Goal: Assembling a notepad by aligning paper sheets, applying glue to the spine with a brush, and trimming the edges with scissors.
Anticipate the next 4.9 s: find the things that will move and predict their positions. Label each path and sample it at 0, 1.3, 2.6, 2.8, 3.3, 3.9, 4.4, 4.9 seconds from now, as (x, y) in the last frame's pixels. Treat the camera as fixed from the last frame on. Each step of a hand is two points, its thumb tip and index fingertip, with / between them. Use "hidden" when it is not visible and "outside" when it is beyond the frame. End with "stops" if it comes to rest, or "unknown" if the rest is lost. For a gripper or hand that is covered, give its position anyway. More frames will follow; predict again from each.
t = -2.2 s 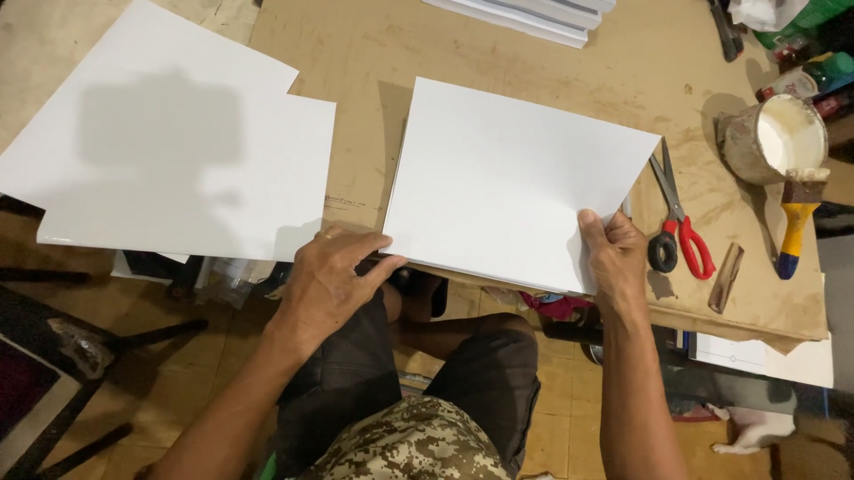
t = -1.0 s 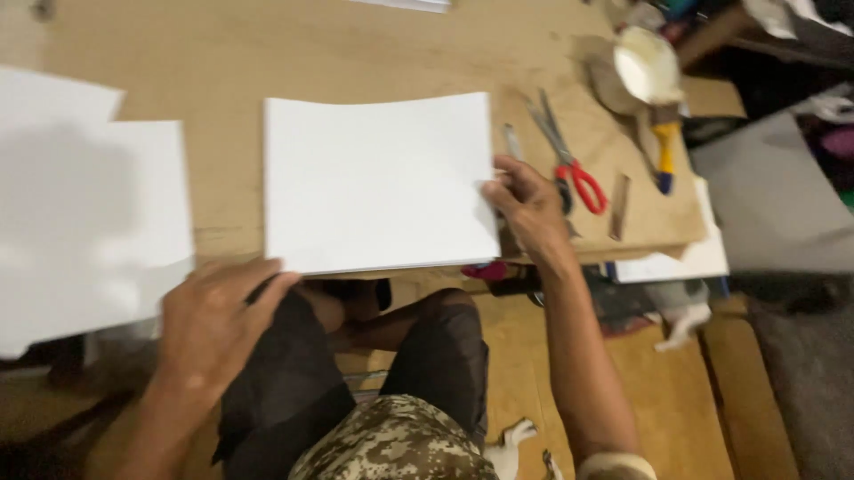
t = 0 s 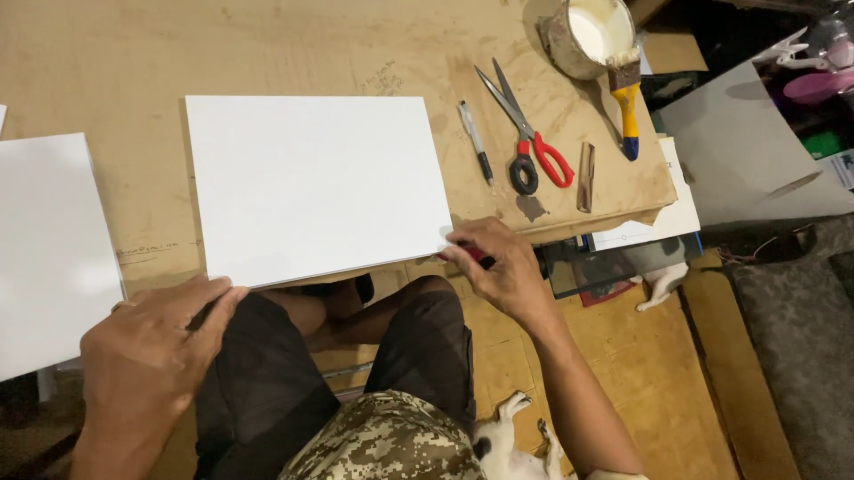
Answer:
white paper pad: (318, 187) (327, 167) (323, 166) (320, 166) stops
flat wooden stick: (586, 177) (586, 177) (586, 177) (586, 177) (589, 178) (255, 248) (441, 233) (304, 248)
left hand: (236, 296)/(225, 289) (356, 259)/(359, 250) (238, 274)/(237, 262) (237, 270)/(236, 263) (244, 240)/(229, 220) (230, 275)/(230, 166) (228, 275)/(232, 166) (223, 291)/(231, 172)
right hand: (446, 252)/(445, 235) (445, 236)/(449, 232) (416, 245)/(405, 237) (458, 234)/(448, 228) (589, 194)/(615, 175) (291, 309)/(263, 239) (428, 269)/(438, 222) (313, 308)/(306, 261)

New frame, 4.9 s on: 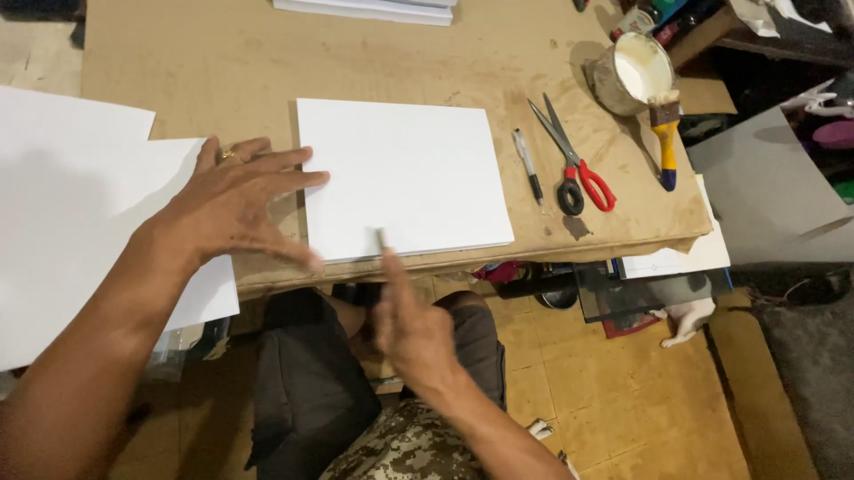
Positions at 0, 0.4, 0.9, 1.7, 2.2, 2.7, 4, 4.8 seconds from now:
white paper pad: (404, 179) (404, 179) (404, 179) (404, 179) (404, 179) (410, 185) (387, 207) (387, 207)
flat wooden stick: (383, 247) (377, 255) (512, 239) (550, 252) (489, 238) (656, 185) (639, 199) (639, 199)
white pen with black grip: (528, 165) (528, 165) (528, 165) (528, 165) (528, 165) (528, 165) (441, 176) (437, 159)
left hand: (318, 276)/(327, 177) (324, 273)/(326, 173) (328, 272)/(329, 163) (321, 273)/(325, 163) (320, 271)/(325, 160) (427, 178)/(395, 113) (405, 341)/(403, 351) (352, 362)/(355, 347)
right hand: (386, 301)/(390, 256) (376, 307)/(381, 253) (503, 273)/(514, 233) (538, 274)/(547, 244) (494, 283)/(504, 238) (653, 196)/(668, 174) (416, 186)/(409, 192) (413, 172)/(412, 183)

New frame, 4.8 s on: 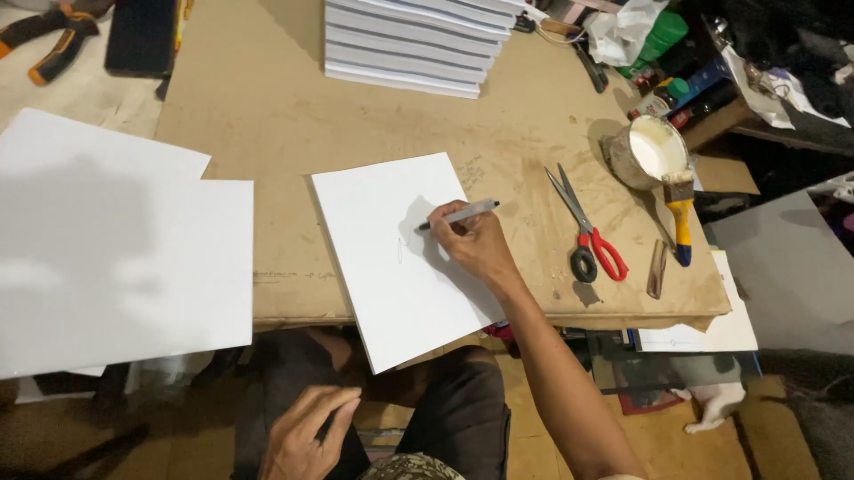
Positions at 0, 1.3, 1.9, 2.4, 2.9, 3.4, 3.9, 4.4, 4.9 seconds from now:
white paper pad: (404, 256) (415, 250) (536, 310) (447, 271) (449, 273) (430, 275) (397, 280) (440, 290) (453, 301)
red and black scissors: (587, 229) (595, 250) (579, 344) (537, 398) (501, 425) (507, 427) (501, 429) (510, 446) (512, 466)
white pen with black grip: (459, 215) (624, 231) stops
left hand: (355, 406)/(360, 391) (379, 359)/(404, 322) (510, 319)/(512, 300) (397, 228)/(390, 239) (394, 347)/(368, 315) (462, 380)/(455, 355) (352, 368)/(341, 388) (484, 381)/(465, 349) (504, 398)/(488, 375)
right hand: (435, 225)/(433, 235) (598, 278)/(603, 274) (551, 378)/(559, 377) (523, 433)/(525, 430) (483, 455)/(489, 461) (491, 459)/(489, 460) (479, 458)/(486, 462) (479, 467)/(491, 476) outside

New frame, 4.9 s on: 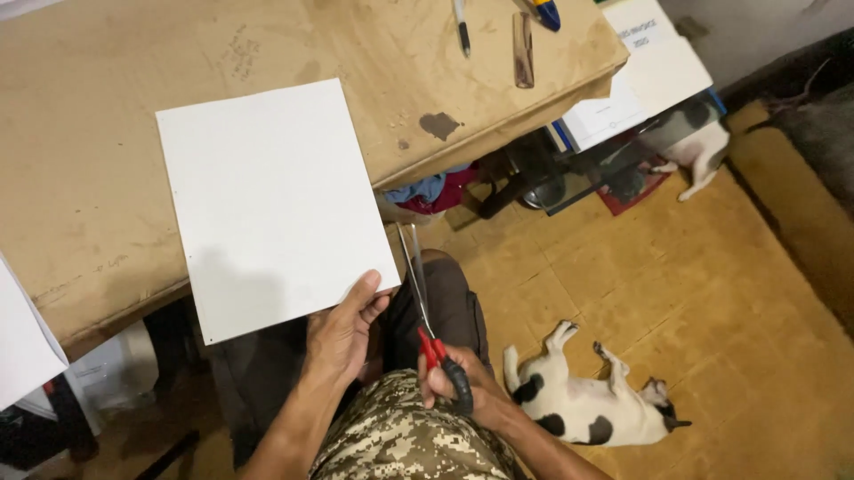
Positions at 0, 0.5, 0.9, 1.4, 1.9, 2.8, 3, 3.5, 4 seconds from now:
white paper pad: (274, 209) (277, 207) (275, 208) (276, 213) (273, 214) (281, 257) (283, 257) (287, 267) (290, 301)
red and black scissors: (427, 331) (418, 330) (415, 332) (416, 339) (426, 347) (410, 337) (410, 337) (415, 345) (407, 336)
left hand: (376, 277)/(359, 262) (375, 281)/(364, 276) (377, 279)/(368, 274) (377, 281)/(365, 269) (326, 294)/(320, 301) (336, 330)/(326, 324) (336, 330)/(334, 326) (337, 334)/(332, 327) (318, 445)/(327, 380)
right hand: (431, 373)/(421, 376) (424, 365)/(422, 388) (410, 370)/(416, 379) (404, 381)/(429, 386) (420, 390)/(432, 401) (394, 373)/(419, 385) (396, 375)/(415, 388) (403, 385)/(415, 390) (389, 393)/(391, 370)

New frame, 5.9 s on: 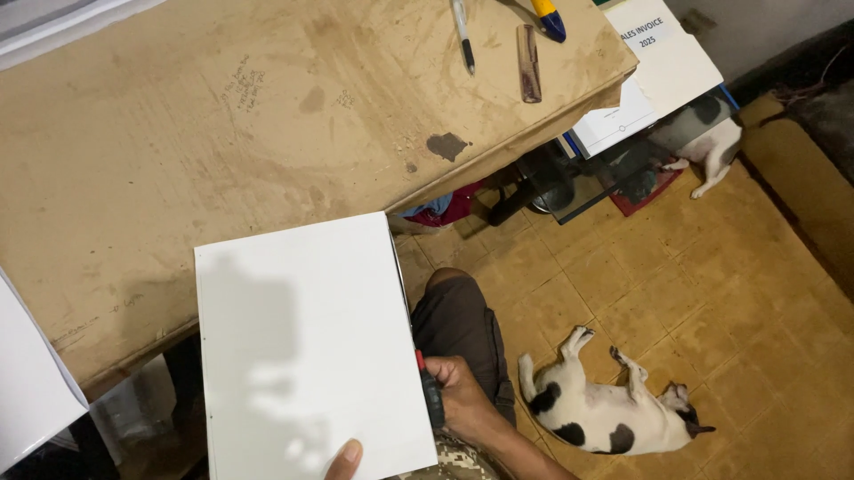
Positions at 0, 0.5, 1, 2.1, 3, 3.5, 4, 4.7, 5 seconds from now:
white paper pad: hidden hidden (289, 328) (254, 218) (278, 239) (257, 170) (224, 172) (239, 193) (239, 193)
white paper sheet: (32, 380) (32, 380) (32, 380) (32, 380) (32, 380) (32, 380) (32, 380) (22, 363) (2, 354)
red and black scissors: (419, 357) (415, 348) (445, 327) (442, 346) (496, 269) (458, 95) (423, 68) stops
right hand: (396, 394)/(398, 392) (392, 385)/(394, 378) (424, 352)/(432, 365) (425, 385)/(437, 394) (463, 320)/(484, 259) (457, 148)/(477, 129) (411, 95)/(420, 78) (359, 173)/(368, 156) (366, 165)/(372, 152)

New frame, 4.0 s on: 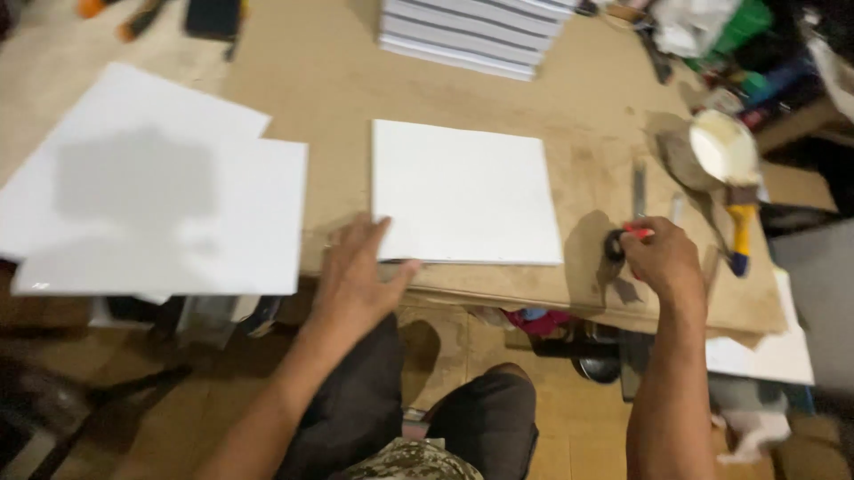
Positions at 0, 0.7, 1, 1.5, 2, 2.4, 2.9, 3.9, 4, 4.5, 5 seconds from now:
white paper pad: (463, 195) (460, 213) (460, 213) (460, 213) (460, 213) hidden hidden hidden hidden hidden hidden
white paper sheet: (167, 216) (201, 206) (188, 188) (311, 97) (568, 149) (500, 177) (494, 189) (456, 208) (446, 213) (425, 212) (424, 213)
left hand: (417, 265)/(393, 217) (292, 303)/(306, 233) (219, 255)/(240, 210) (339, 218)/(82, 236) (356, 307)/(344, 248) (374, 285)/(358, 243) (372, 278)/(368, 256) (371, 282)/(373, 277) (369, 282)/(369, 272) (366, 284)/(364, 270) (367, 290)/(369, 268)
right hand: (617, 235)/(626, 227) (555, 262)/(566, 254) (579, 264)/(584, 258) (444, 325)/(481, 245) (609, 266)/(618, 242) (540, 255)/(546, 243) (536, 252)/(541, 244) (541, 261)/(548, 240) (547, 268)/(552, 248) (546, 275)/(549, 272) (550, 299)/(547, 288)

